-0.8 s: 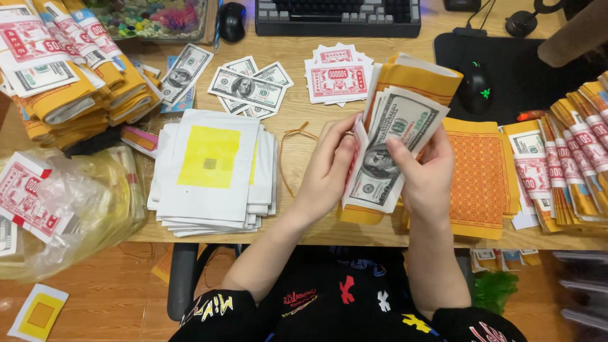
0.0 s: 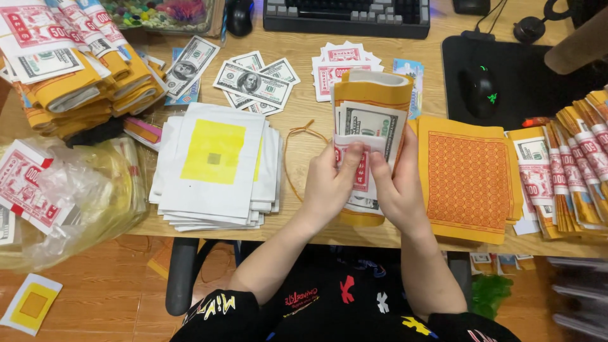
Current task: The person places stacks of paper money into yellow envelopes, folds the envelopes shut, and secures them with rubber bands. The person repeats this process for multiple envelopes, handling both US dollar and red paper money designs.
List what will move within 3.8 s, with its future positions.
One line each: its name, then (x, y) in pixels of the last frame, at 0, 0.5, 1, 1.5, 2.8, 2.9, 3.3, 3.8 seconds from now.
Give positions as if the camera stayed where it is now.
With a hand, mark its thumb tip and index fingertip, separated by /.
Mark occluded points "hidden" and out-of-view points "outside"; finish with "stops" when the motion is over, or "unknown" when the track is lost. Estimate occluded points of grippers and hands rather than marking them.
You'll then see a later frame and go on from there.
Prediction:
folded yellow envelope with paper money: (369, 147) (476, 123) (362, 139) (309, 142) (329, 154) (330, 154) (356, 142) (357, 121)
small yellow rubber band: hidden (345, 132) hidden hidden (398, 150) (390, 149) hidden hidden
left hand: (362, 145)/(359, 153) (340, 133)/(344, 133) (360, 141)/(360, 137) (306, 131)/(307, 141) (332, 150)/(333, 154) (335, 150)/(332, 154) (350, 160)/(331, 145) (373, 157)/(363, 158)
right hand: (374, 153)/(396, 115) (475, 123)/(479, 112) (369, 137)/(366, 110) (350, 151)/(347, 136) (391, 152)/(392, 116) (376, 159)/(389, 111) (363, 160)/(387, 110) (375, 153)/(386, 113)

